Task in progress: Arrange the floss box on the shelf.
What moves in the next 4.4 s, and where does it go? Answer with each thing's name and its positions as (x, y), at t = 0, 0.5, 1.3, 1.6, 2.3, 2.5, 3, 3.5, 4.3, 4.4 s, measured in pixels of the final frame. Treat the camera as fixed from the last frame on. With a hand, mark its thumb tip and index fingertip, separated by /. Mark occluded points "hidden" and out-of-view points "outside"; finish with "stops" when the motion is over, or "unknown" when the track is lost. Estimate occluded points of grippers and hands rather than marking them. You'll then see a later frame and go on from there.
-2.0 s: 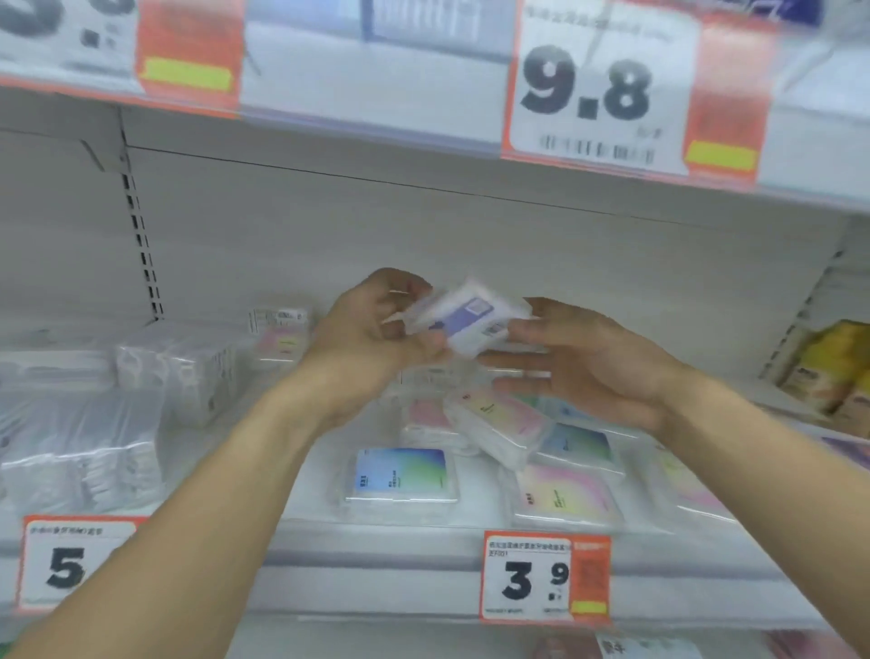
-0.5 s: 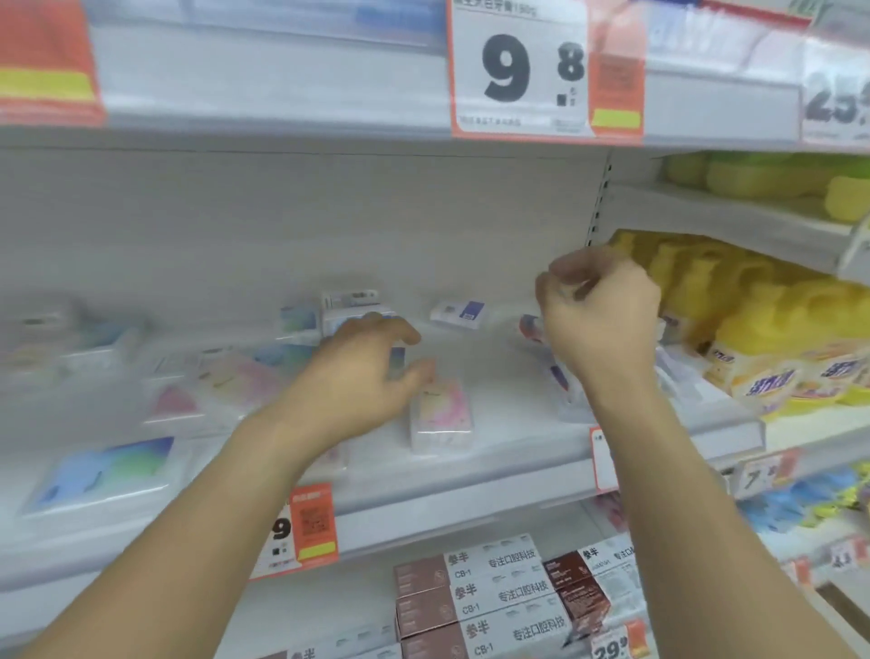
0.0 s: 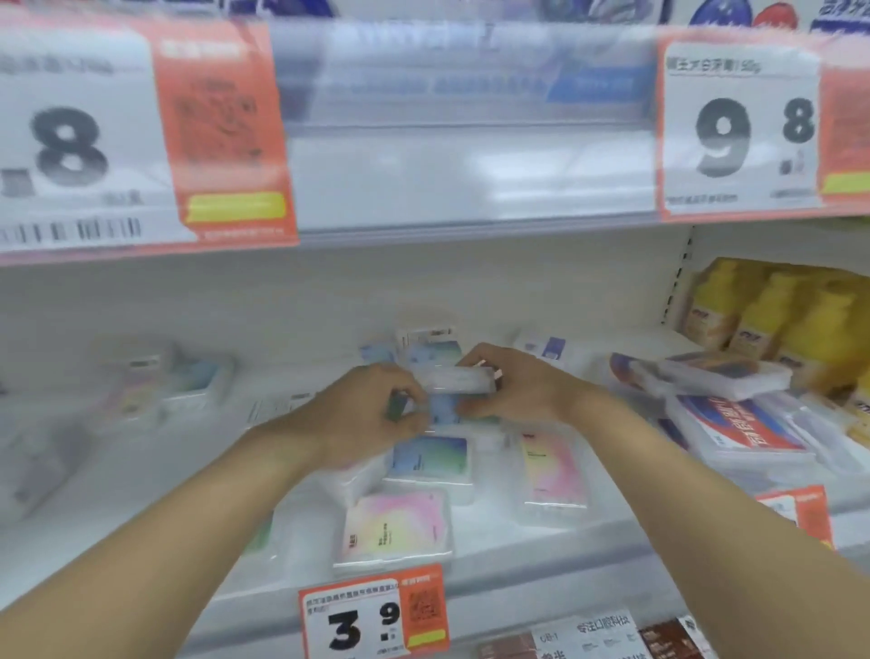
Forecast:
small box with red, blue and white labels: (541, 347) (541, 347) (541, 347) (541, 347) (541, 347) (541, 347) (525, 355) (511, 363) (464, 359) (443, 392)
blue-green floss box: (453, 385) (517, 361) (405, 426) hidden hidden hidden (424, 395) stops
pink-yellow floss box: (351, 476) (358, 458) (329, 461) (320, 452) (364, 453) stops
blue-green floss box: (198, 380) (198, 380) (198, 380) (191, 373) (307, 360) stops
pink-yellow floss box: (129, 404) (129, 404) (129, 404) (129, 404) (129, 404) (129, 404) (187, 455) (244, 450) stops
pink-yellow floss box: (140, 360) (140, 360) (140, 360) (148, 357) (167, 350) (171, 362) (280, 386) (330, 387) hidden hidden
left hand: (429, 415)/(427, 403) (389, 494)/(369, 413) (188, 426)/(203, 409) (187, 379)/(168, 360) (155, 368)/(152, 324) (152, 377)/(141, 348) (294, 390)/(299, 359) (325, 399)/(326, 379) (359, 374)/(364, 373) (427, 388)/(426, 379)
right hand: (458, 412)/(458, 377) (504, 329)/(535, 329) (425, 402)/(420, 375) (299, 498)/(290, 429) (317, 392)/(323, 358) (343, 381)/(347, 353) (449, 327)/(465, 310) (498, 359)/(486, 329) (482, 398)/(485, 395) (468, 434)/(475, 437)

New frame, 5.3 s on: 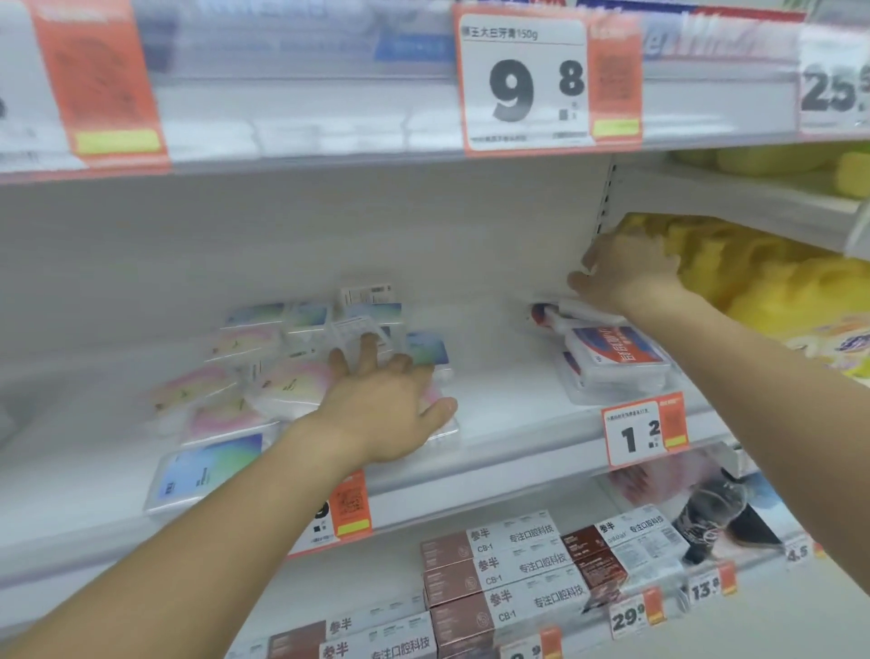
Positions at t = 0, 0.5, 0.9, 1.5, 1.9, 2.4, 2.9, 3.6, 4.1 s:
small box with red, blue and white labels: (494, 303) (546, 293) (546, 293) hidden hidden hidden hidden hidden hidden
blue-green floss box: (208, 472) (239, 456) (201, 465) stops
left hand: (449, 399)/(430, 371) (272, 456)/(242, 405) (115, 434)/(111, 410) outside outside outside outside outside outside
right hand: (571, 275)/(591, 268) (350, 399)/(381, 371) (257, 370)/(251, 353) outside outside outside outside outside outside

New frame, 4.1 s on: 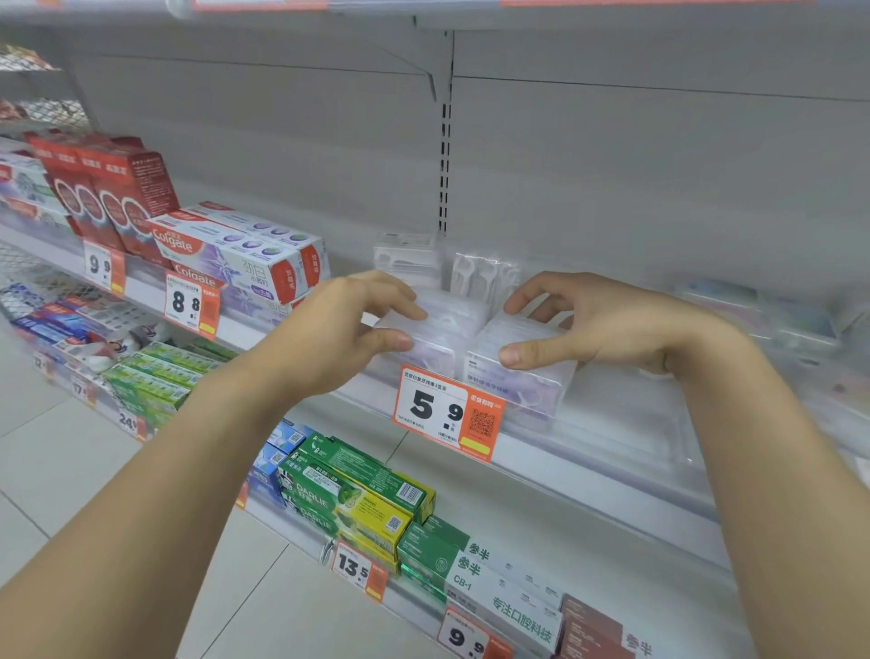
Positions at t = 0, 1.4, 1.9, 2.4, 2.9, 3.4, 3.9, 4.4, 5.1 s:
clear floss pack with purple label: (485, 280) (567, 234) (556, 286) (544, 299) stops
clear floss pack with purple label: (409, 260) (419, 251) (431, 204) (454, 205) (510, 204) (496, 233) (503, 215) (464, 286) (467, 288)
left hand: (412, 337)/(427, 315) (431, 251)/(406, 203) (437, 168)/(406, 197) (472, 183)/(437, 178) (526, 236)/(518, 139) (480, 197)/(458, 180) (485, 251)/(482, 160) (440, 268)/(422, 290) (475, 289)/(433, 299)
right hand: (506, 359)/(499, 313) (564, 283)/(587, 193) (558, 283)/(576, 239) (548, 288)/(571, 276) (516, 245)/(553, 168) (519, 266)/(515, 168) (504, 239)/(526, 171) (465, 294)/(466, 272) (520, 302)/(544, 288)

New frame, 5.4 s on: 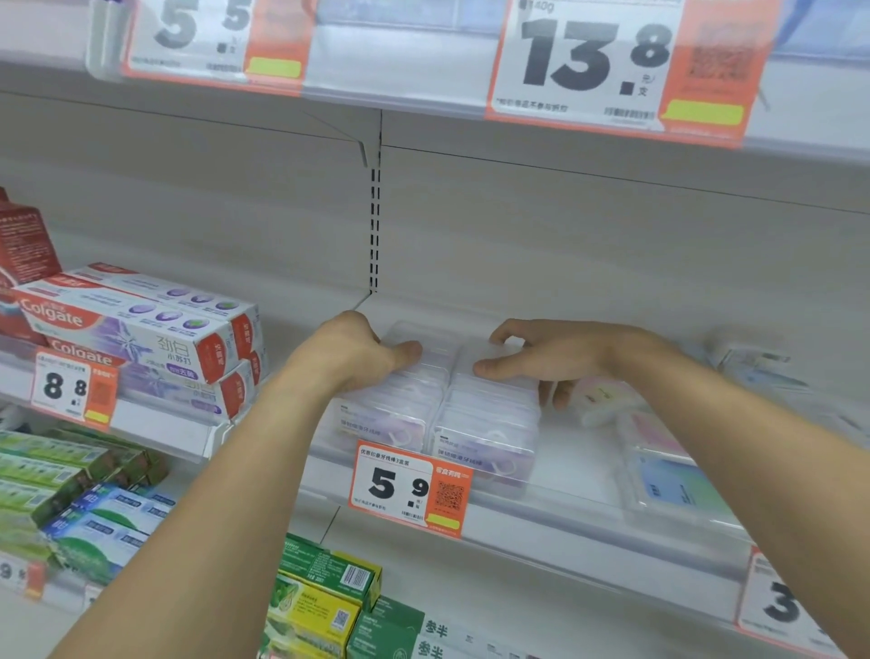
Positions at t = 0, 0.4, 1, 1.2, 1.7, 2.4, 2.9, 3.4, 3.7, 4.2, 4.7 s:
blue-green floss box: (680, 489) (680, 489) (710, 473) (743, 484) (723, 489) (759, 452) (737, 484) (781, 498) (783, 502) (789, 498) (780, 497)
pink-yellow floss box: hidden hidden hidden (816, 428) (840, 430) (835, 408) (831, 446) outside stops
left hand: (420, 341)/(377, 356) (441, 279)/(404, 277) (728, 502)/(689, 431) (747, 502)/(729, 426) (776, 497)/(705, 413) (742, 449)/(747, 385) (769, 461)/(731, 429) (819, 484)/(764, 465) (835, 505)/(764, 455) (824, 349)/(799, 333) (811, 513)/(757, 441)
right hand: (473, 364)/(489, 345) (543, 306)/(554, 285) (732, 475)/(707, 419) (849, 458)/(868, 405) outside (861, 396)/(847, 388) (821, 478)/(832, 415) outside outside outside (863, 482)/outside

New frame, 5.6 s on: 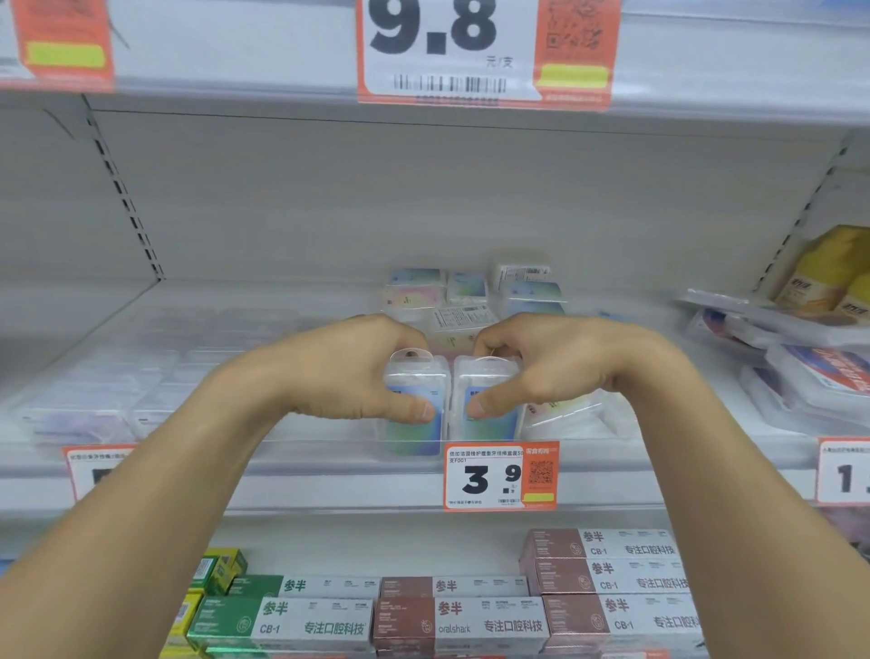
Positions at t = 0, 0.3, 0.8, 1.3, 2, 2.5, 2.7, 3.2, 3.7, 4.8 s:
pink-yellow floss box: (564, 412) (564, 412) (564, 412) (574, 395) (571, 360) (572, 389) (578, 397) (579, 399) (574, 403) (568, 402)
pink-yellow floss box: (642, 400) (642, 400) (642, 400) (642, 400) (646, 397) (668, 363) (651, 398) (659, 404) (649, 405) (639, 405)
pink-yellow floss box: (588, 348) (588, 348) (588, 348) (600, 317) (559, 323) stops
left hand: (440, 412)/(435, 379) (454, 411)/(453, 376) (511, 313)/(480, 314) (590, 419)/(533, 393) (570, 340)/(592, 320) (594, 368)/(575, 364) (601, 384)/(577, 379) (498, 414)/(483, 380) (486, 405)/(487, 385) (483, 404)/(487, 386)
right hand: (461, 411)/(473, 388) (484, 413)/(485, 393) (626, 380)/(661, 345) (593, 310)/(636, 274) (632, 388)/(651, 355) (647, 373)/(644, 329) (642, 410)/(626, 364) (600, 411)/(575, 339) (596, 408)/(587, 370) (598, 410)/(591, 379)

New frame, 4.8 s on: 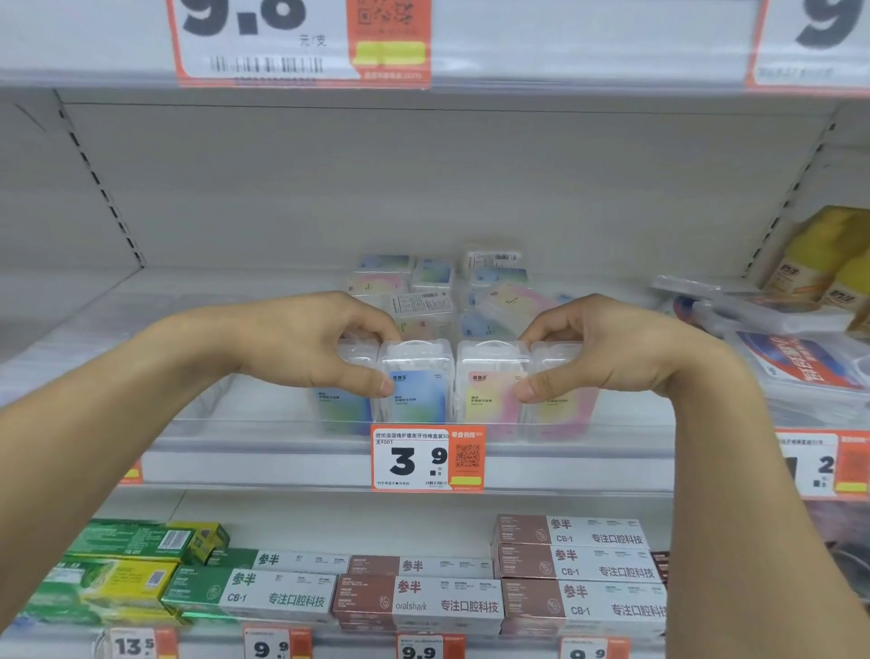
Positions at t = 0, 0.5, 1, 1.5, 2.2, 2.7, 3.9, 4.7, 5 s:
pink-yellow floss box: (514, 307) (514, 307) (506, 300) (467, 262) (569, 317) (563, 336) stops
pink-yellow floss box: hidden hidden (404, 332) (362, 240) (495, 330) (494, 334) stops
blue-green floss box: (479, 323) (479, 323) (479, 323) (479, 323) hidden hidden (496, 323) (371, 308) (342, 278)
blue-green floss box: (569, 313) (569, 313) (569, 313) (569, 313) hidden hidden (571, 293) (472, 259) (430, 279)
left hand: (399, 388)/(409, 370) (399, 273)/(394, 295) (402, 357)/(420, 311) (393, 252)/(368, 226) (531, 313)/(501, 332) (511, 319)/(500, 345) (483, 329)/(477, 324) (361, 319)/(375, 285) (362, 247)/(361, 247)
right hand: (515, 395)/(518, 364) (569, 240)/(573, 248) (494, 310)/(502, 284) (460, 258)/(462, 217) (569, 307)/(551, 293) (562, 314)/(550, 332) (548, 312)/(572, 283) (473, 245)/(478, 237) (427, 256)/(434, 251)

